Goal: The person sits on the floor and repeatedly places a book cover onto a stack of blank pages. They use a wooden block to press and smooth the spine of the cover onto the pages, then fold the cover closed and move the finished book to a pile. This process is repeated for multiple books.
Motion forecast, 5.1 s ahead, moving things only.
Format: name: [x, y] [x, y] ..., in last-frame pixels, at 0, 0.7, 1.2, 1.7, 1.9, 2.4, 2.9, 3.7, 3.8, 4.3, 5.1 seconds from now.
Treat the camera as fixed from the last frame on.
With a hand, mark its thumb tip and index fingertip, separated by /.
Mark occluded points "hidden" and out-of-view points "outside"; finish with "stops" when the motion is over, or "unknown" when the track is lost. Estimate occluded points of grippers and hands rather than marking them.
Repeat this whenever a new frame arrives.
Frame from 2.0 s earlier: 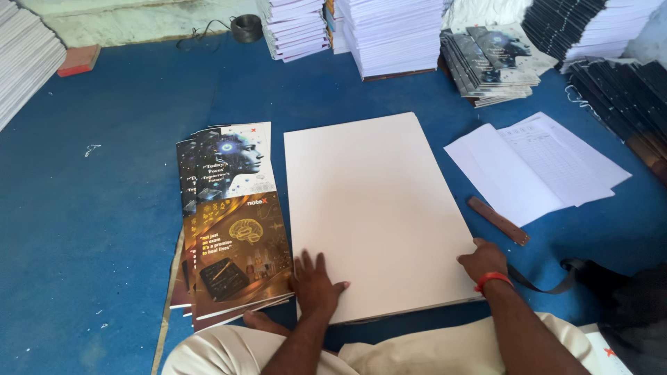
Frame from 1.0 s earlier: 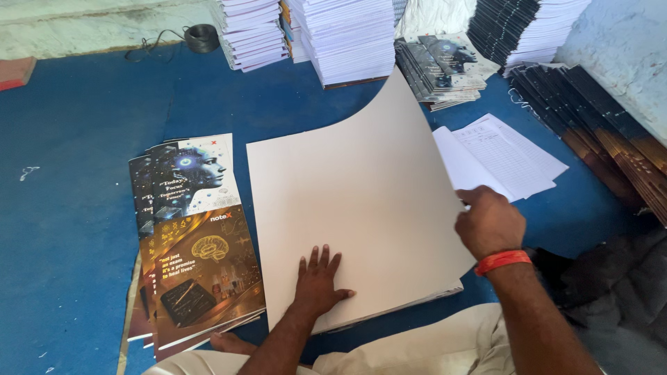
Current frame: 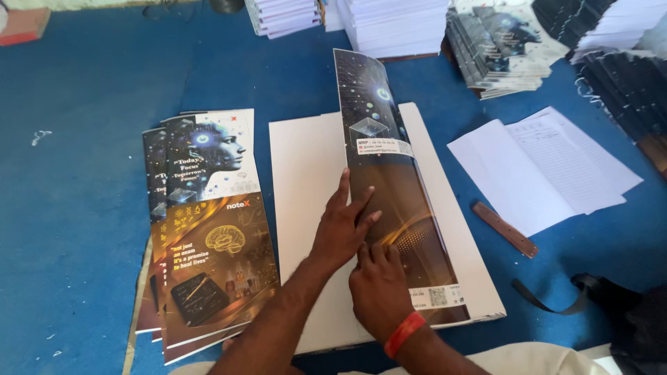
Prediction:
printed notebook cover sheet, white inside: [394, 193] [383, 191] [379, 195] [376, 196] [376, 196] [375, 198] [373, 196] [374, 199] stops
left hand: [377, 216]/[370, 189] [363, 220]/[351, 204] [339, 207]/[329, 203] [336, 206]/[331, 205] [334, 206]/[331, 205] [334, 209]/[329, 206] [344, 232]/[339, 222] [353, 253]/[347, 223] [347, 244]/[345, 217] [344, 253]/[334, 217] [348, 234]/[357, 188]
right hand: [361, 282]/[364, 277] [369, 204]/[377, 160] [363, 216]/[368, 176] [361, 219]/[367, 180] [361, 220]/[367, 181] [361, 221]/[366, 183] [360, 219]/[364, 180] [361, 221]/[365, 182] [361, 221]/[364, 182] [362, 224]/[363, 179] [485, 226]/[478, 200]

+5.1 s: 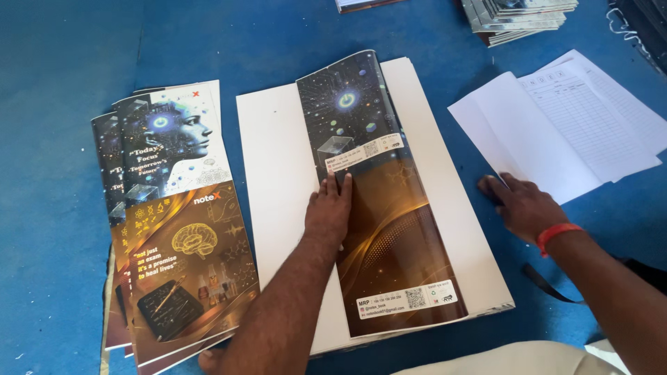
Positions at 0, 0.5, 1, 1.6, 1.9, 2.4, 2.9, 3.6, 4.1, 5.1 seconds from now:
printed notebook cover sheet, white inside: [373, 185] [371, 185] [369, 186] [371, 185] [367, 185] [369, 186] [370, 185] [376, 183] [372, 184] [346, 208]
flat brown wooden block: [505, 203] [474, 171] [398, 154] [420, 166] [430, 178] [447, 200] [460, 218] [487, 256] [497, 293] [432, 288]
left hand: [339, 225]/[347, 172] [340, 197]/[350, 166] [342, 201]/[355, 170] [342, 199]/[354, 170] [342, 201]/[352, 170] [341, 198]/[353, 170] [339, 207]/[355, 169] [334, 234]/[359, 168] [335, 233]/[360, 168] [348, 296]/[338, 233]
right hand: [497, 208]/[489, 178] [474, 171]/[468, 168] [396, 169]/[387, 152] [404, 187]/[408, 164] [414, 196]/[418, 177] [428, 221]/[432, 196] [433, 246]/[431, 216] [461, 278]/[452, 251] [479, 300]/[462, 297] [433, 311]/[411, 297]

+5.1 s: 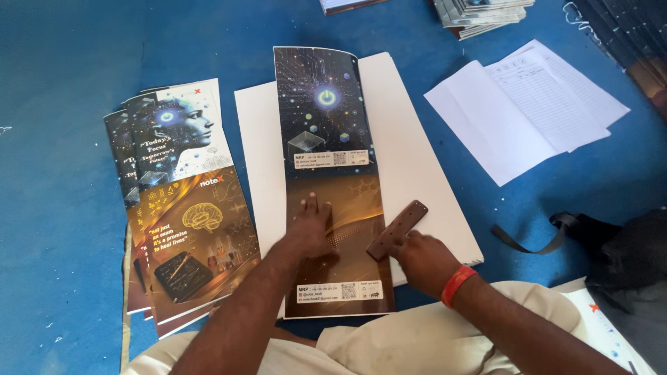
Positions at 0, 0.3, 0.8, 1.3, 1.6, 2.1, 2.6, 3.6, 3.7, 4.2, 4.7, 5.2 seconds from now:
flat brown wooden block: [397, 229] [396, 227] [397, 211] [387, 195] [380, 172] [374, 155] [371, 140] [363, 114] [363, 112] [360, 94] [363, 77] [392, 88]
left hand: [336, 258]/[326, 204] [335, 274]/[330, 197] [338, 280]/[330, 202] [337, 284]/[326, 203] [337, 284]/[326, 204] [342, 281]/[326, 203] [344, 279]/[327, 202] [342, 283]/[324, 204] [342, 283]/[324, 203] [342, 284]/[324, 204] [343, 281]/[322, 203] [340, 279]/[320, 200]
right hand: [407, 262]/[389, 252] [394, 240]/[372, 233] [382, 238]/[381, 213] [366, 237]/[373, 199] [361, 213]/[368, 175] [353, 205]/[362, 157] [351, 182]/[359, 142] [344, 152]/[351, 117] [343, 149]/[351, 114] [339, 125]/[348, 95] [350, 97]/[351, 77] [392, 100]/[390, 83]

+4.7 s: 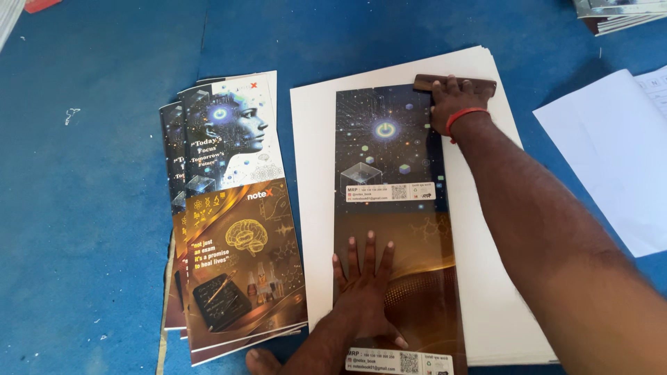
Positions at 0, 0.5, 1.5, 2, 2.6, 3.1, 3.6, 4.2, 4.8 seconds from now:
printed notebook cover sheet, white inside: [391, 214] [390, 210] [399, 212] [405, 206] [381, 206] [387, 203] [429, 187] [425, 166] [238, 180]
flat brown wooden block: [454, 85] [491, 101] [609, 260] stops
left hand: [403, 346]/[386, 243] [399, 344]/[384, 240] [405, 346]/[392, 302] [428, 334]/[418, 282] [376, 292]/[364, 278] [349, 272]/[335, 247] [375, 305]/[373, 311] [328, 290]/[352, 293] [353, 299]/[364, 303]
right hand: [434, 109]/[438, 82] [489, 117]/[489, 93] [459, 316]/[476, 292] [492, 348]/[455, 294] [414, 341]/[412, 304] [456, 327]/[457, 307] [486, 308]/[498, 286] [479, 302]/[493, 262] [279, 281]/[293, 244]

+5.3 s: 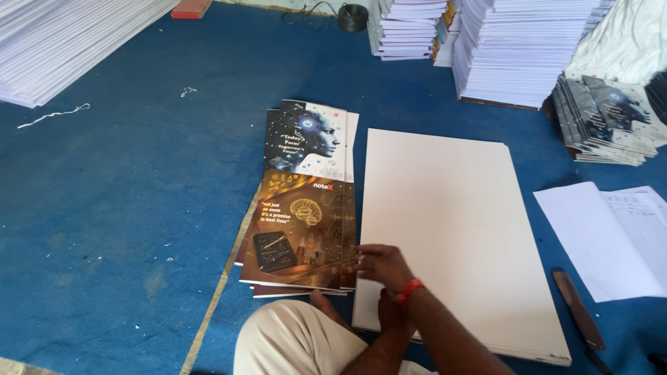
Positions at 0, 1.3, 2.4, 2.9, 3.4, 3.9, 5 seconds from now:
printed notebook cover sheet, white inside: [446, 229] [556, 235] [615, 217] [578, 168] [515, 162] [498, 168] [496, 169]
left hand: [412, 306]/[403, 301] [445, 320]/[423, 273] [460, 269]/[445, 249] [483, 185]/[467, 158] [463, 216]/[446, 184] [420, 206]/[408, 200] [409, 209]/[407, 208]
right hand: [360, 260]/[356, 248] [549, 286]/[564, 284] [540, 231]/[540, 215] [440, 248]/[439, 242] [469, 215]/[484, 183] [449, 227]/[460, 185] [446, 232]/[455, 193]

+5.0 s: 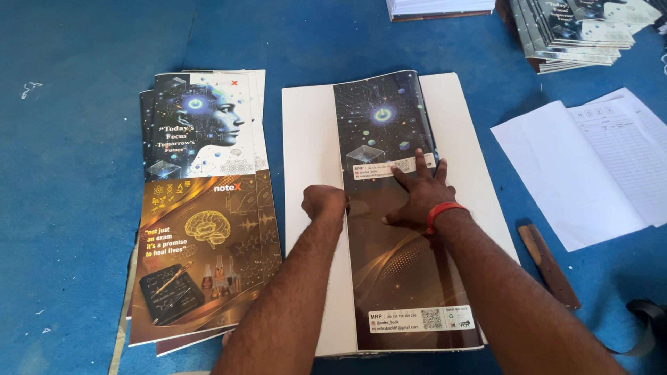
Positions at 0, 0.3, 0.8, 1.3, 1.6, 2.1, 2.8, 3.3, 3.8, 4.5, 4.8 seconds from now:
flat brown wooden block: [547, 266] [547, 266] [547, 266] [549, 260] [550, 264] [478, 193] [448, 176] [459, 194] [468, 214] [482, 271] [503, 295]
left hand: [342, 198]/[340, 196] [364, 195]/[361, 179] [377, 197]/[369, 177] [381, 199]/[374, 175] [380, 198]/[373, 174] [385, 199]/[381, 176] stops
right hand: [386, 226]/[393, 169] [387, 226]/[393, 169] [396, 218]/[402, 173] [521, 240]/[514, 212] [525, 262]/[551, 246] [481, 199]/[464, 186] [420, 195]/[426, 171] [430, 212]/[438, 189] [439, 230]/[445, 210] [449, 282]/[456, 259] [451, 308]/[457, 281]

